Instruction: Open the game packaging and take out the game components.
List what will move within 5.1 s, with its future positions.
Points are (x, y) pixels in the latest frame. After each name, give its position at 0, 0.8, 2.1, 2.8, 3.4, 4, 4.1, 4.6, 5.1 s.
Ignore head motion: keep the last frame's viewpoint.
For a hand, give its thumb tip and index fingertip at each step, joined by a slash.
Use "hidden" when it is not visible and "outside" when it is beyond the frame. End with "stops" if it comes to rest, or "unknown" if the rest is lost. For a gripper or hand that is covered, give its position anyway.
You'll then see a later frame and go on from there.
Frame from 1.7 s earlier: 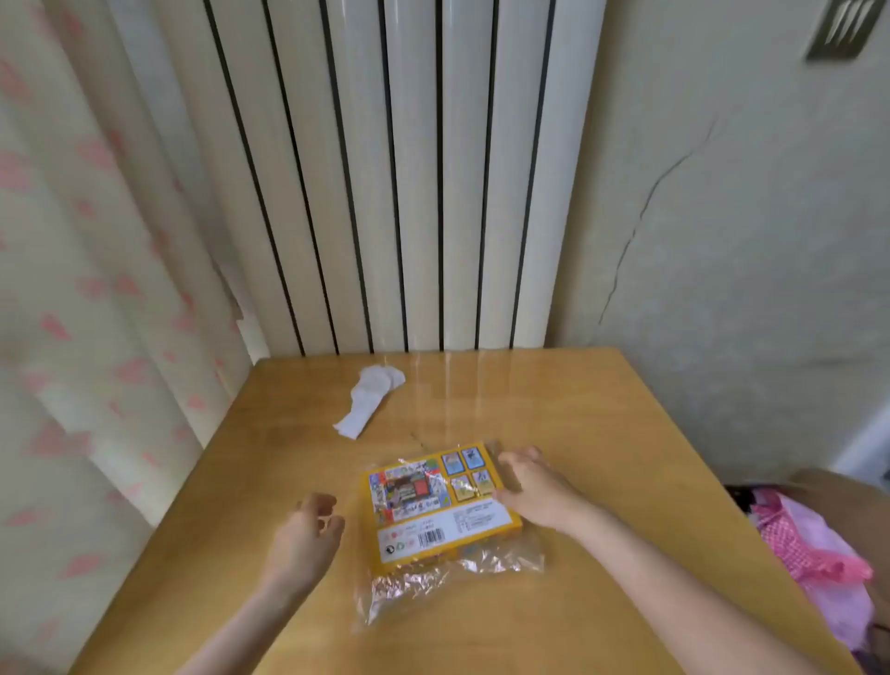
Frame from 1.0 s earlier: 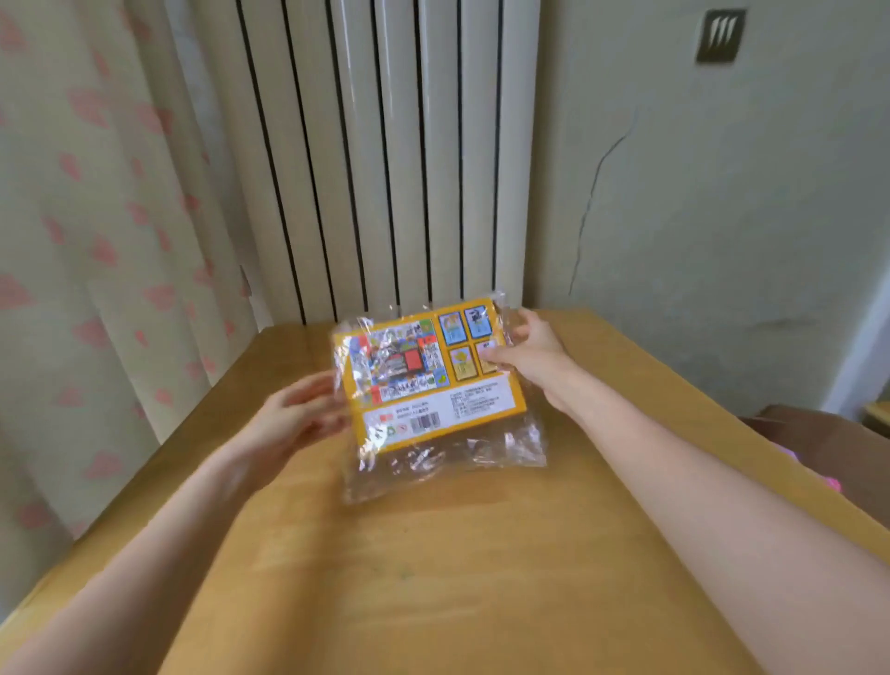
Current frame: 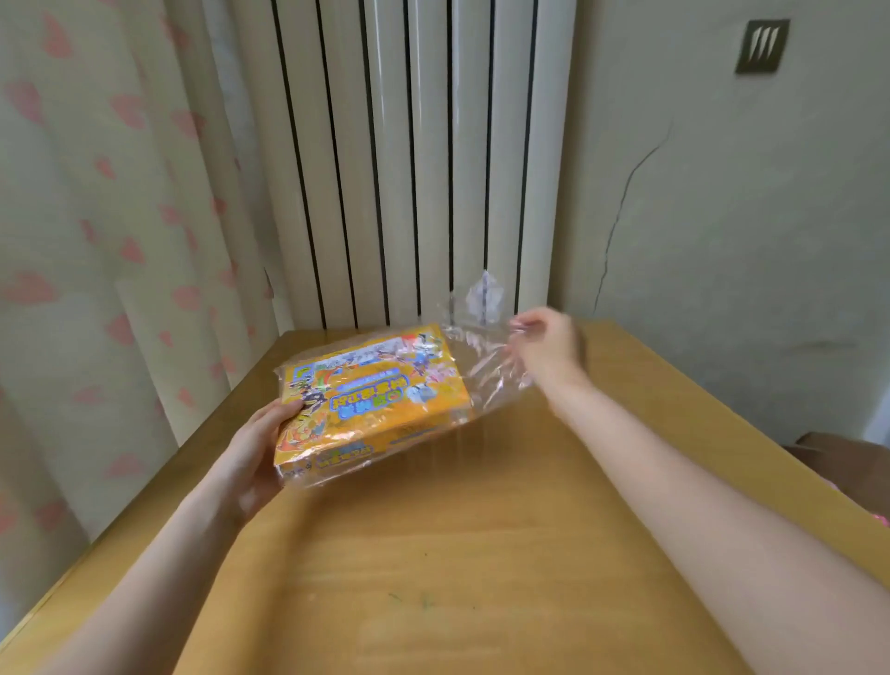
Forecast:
yellow game box: (373, 398) (376, 398) (462, 429) (462, 429) (462, 429) (445, 416) (429, 436) (440, 444) (396, 445)
clear plastic bag: (424, 379) (391, 391) (314, 331) (359, 295) (377, 319) stops
left hand: (302, 405)/(320, 401) (296, 381)/(301, 394) (264, 343)/(268, 327) (334, 339)/(331, 343) (418, 384)/(417, 387) (441, 463)/(427, 366) (480, 437)/(458, 319) (497, 424)/(459, 305) (463, 454)/(448, 310)
right hand: (523, 345)/(514, 332) (442, 401)/(457, 373) (393, 318)/(400, 296) (420, 320)/(422, 309) (529, 382)/(537, 383) (471, 365)/(486, 360) (459, 351)/(474, 340) (466, 340)/(468, 342) (496, 373)/(476, 348)

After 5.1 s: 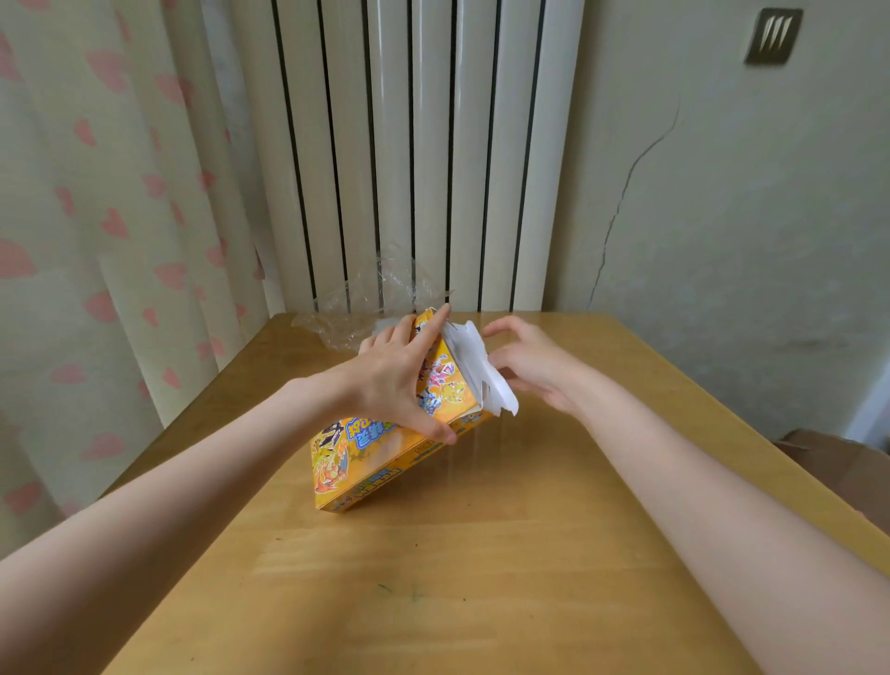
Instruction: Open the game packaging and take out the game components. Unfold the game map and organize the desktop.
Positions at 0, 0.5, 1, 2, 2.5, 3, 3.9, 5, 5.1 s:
yellow game box: (389, 434) (395, 452) (370, 466) (293, 425) (301, 391) (270, 386) stops
clear plastic tray with game pieces: hidden hidden (529, 442) (481, 412) (469, 399) (524, 433) (629, 381) (659, 394) (659, 394)
colorful paper game map: hidden hidden (479, 403) (482, 380) (472, 386) (511, 407) (538, 367) (498, 347) (502, 343)
white paper stack: hidden hidden hidden hidden hidden hidden (622, 372) (648, 389) (648, 389)
left hand: (458, 445)/(446, 297) (451, 478)/(472, 327) (437, 488)/(453, 350) (351, 438)/(346, 340) (348, 393)/(353, 341) (494, 448)/(492, 390) (503, 374)/(512, 365) (430, 380)/(440, 364) (425, 365)/(438, 360)
right hand: (493, 363)/(474, 337) (456, 391)/(461, 395) (502, 382)/(511, 384) (518, 375)/(545, 362) (503, 376)/(526, 364) (527, 393)/(544, 387) (660, 379)/(668, 384) (550, 374)/(555, 354) (559, 366)/(551, 345)

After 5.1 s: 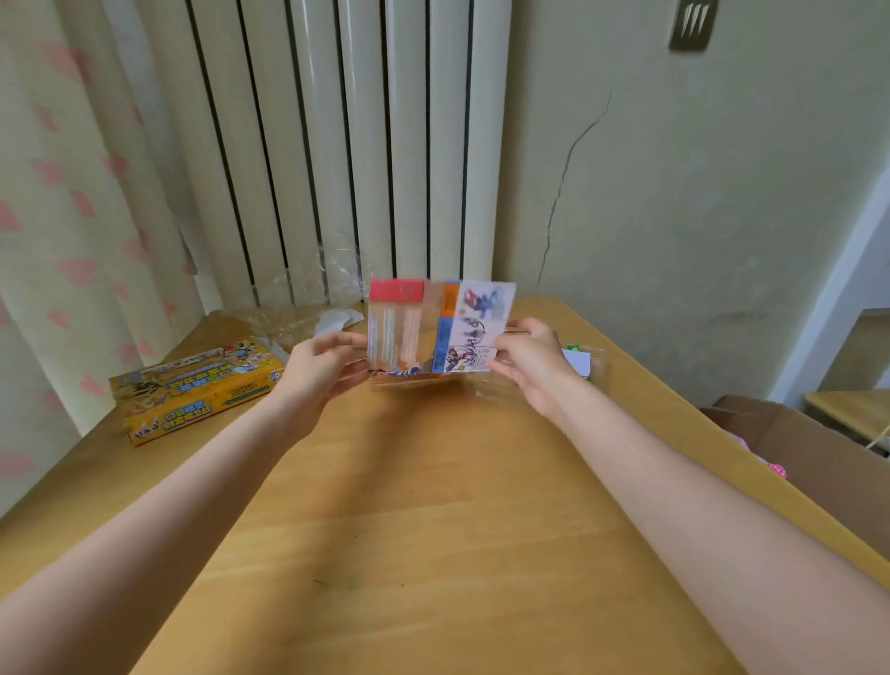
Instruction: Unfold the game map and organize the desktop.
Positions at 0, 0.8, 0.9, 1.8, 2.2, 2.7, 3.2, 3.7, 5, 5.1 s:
clear plastic tray with game pieces: (578, 367) (578, 367) (578, 367) (578, 367) (578, 367) hidden hidden hidden (550, 359) (558, 362)
colorful paper game map: (438, 327) (414, 386) (415, 444) (445, 378) (389, 242) (466, 450) (477, 432) (454, 439) (344, 485) (344, 479)
white paper stack: (577, 363) (577, 363) (577, 363) hidden hidden hidden hidden hidden (582, 356) (564, 351)
left hand: (360, 353)/(373, 348) (411, 367)/(427, 385) (450, 420)/(444, 428) (388, 308)/(400, 332) (349, 250)/(352, 255) (405, 478)/(410, 437) (430, 520)/(452, 493) (435, 516)/(440, 448) (478, 462)/(463, 404) (479, 458)/(464, 402)
right hand: (497, 347)/(488, 327) (468, 355)/(455, 353) (457, 358)/(449, 379) (429, 243)/(421, 236) (493, 260)/(497, 256) (563, 385)/(547, 371) (526, 313)/(503, 305) (444, 315)/(421, 315) (559, 363)/(542, 355) (570, 362)/(553, 354)

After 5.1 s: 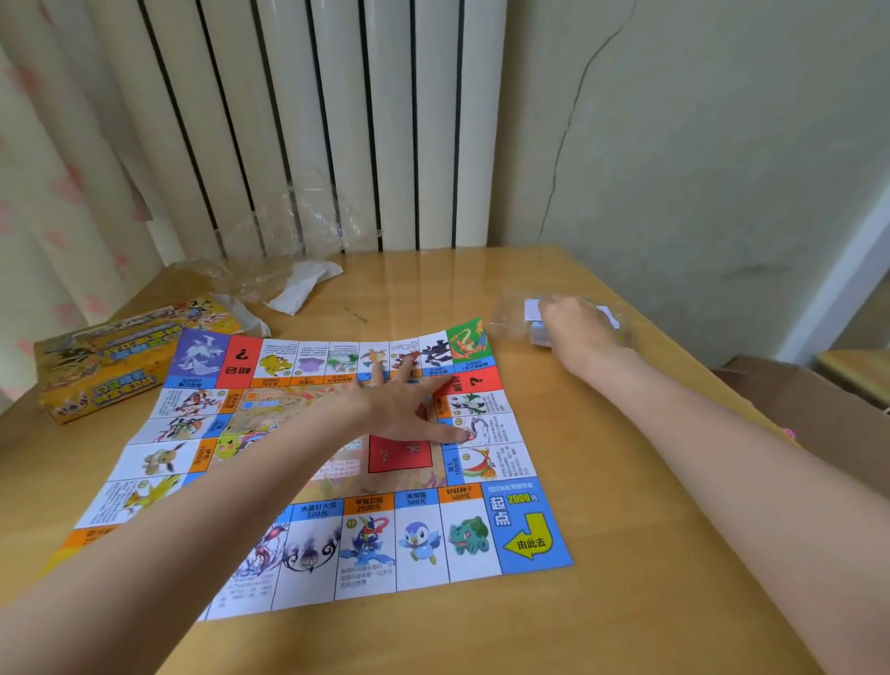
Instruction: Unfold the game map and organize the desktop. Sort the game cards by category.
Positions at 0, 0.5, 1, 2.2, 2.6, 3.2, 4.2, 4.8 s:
clear plastic tray with game pieces: (559, 324) (583, 350) (563, 378) (586, 390) (586, 390) (585, 379) stops
colorful paper game map: (313, 457) (326, 405) (314, 400) stops
white paper stack: (567, 312) (604, 337) (604, 383) (573, 229) (554, 291) (577, 306) stops
pale blue play money stack: hidden (577, 368) (568, 397) (579, 395) stops
left hand: (463, 438)/(449, 370) (470, 395)/(454, 340) (508, 342)/(512, 327) (526, 246)/(511, 228) (504, 288)/(505, 280) (544, 330)/(535, 346) (576, 318)/(565, 327) (573, 324)/(550, 336)
right hand: (574, 325)/(554, 314) (598, 364)/(593, 362) (564, 397)/(568, 394) (574, 270)/(581, 260) (588, 290)/(593, 293) (624, 342)/(590, 341) (593, 352)/(570, 348) (587, 351)/(573, 355)

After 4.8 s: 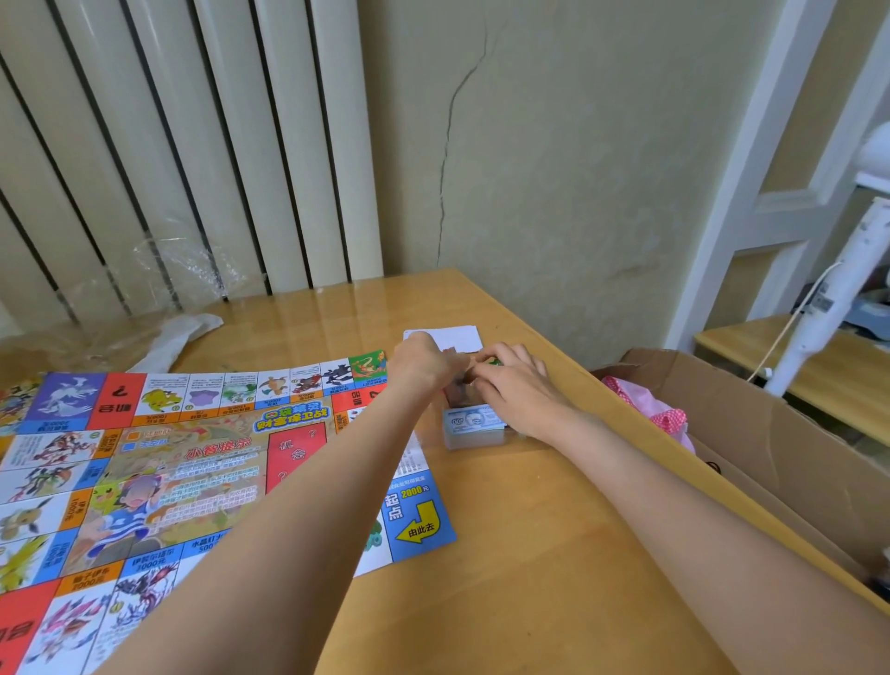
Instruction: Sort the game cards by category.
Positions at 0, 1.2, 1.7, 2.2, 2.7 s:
clear plastic tray with game pieces: (480, 408) (489, 432) (473, 407) (451, 386) (442, 388)
blue card deck with red edges: (460, 383) (427, 383) (537, 459) (526, 448) (530, 452)
pale blue play money stack: (473, 425) (473, 425) (471, 420) (444, 402) (444, 402)
left hand: (461, 352)/(439, 369) (418, 347)/(461, 365) (433, 444)/(430, 421) (416, 416)/(410, 402) (426, 354)/(406, 369)
right hand: (478, 378)/(468, 383) (419, 433)/(423, 370) (555, 496)/(529, 446) (545, 485)/(517, 437) (455, 412)/(444, 370)

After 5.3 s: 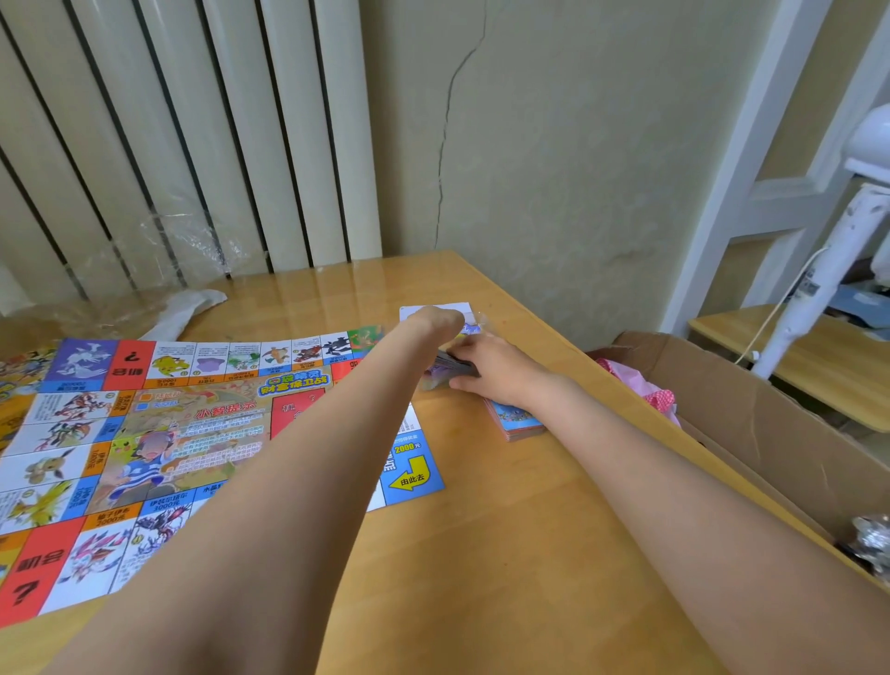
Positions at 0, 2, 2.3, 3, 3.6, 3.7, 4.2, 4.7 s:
pale blue play money stack: (451, 366) (447, 362) (446, 360) (442, 330) (422, 425) (420, 423) (467, 362) (559, 380)
right hand: (450, 379)/(453, 366) (449, 373)/(445, 360) (448, 371)/(445, 357) (442, 330)/(433, 303) (447, 426)/(427, 387) (450, 436)/(424, 380) (482, 354)/(479, 333) (568, 370)/(572, 363)

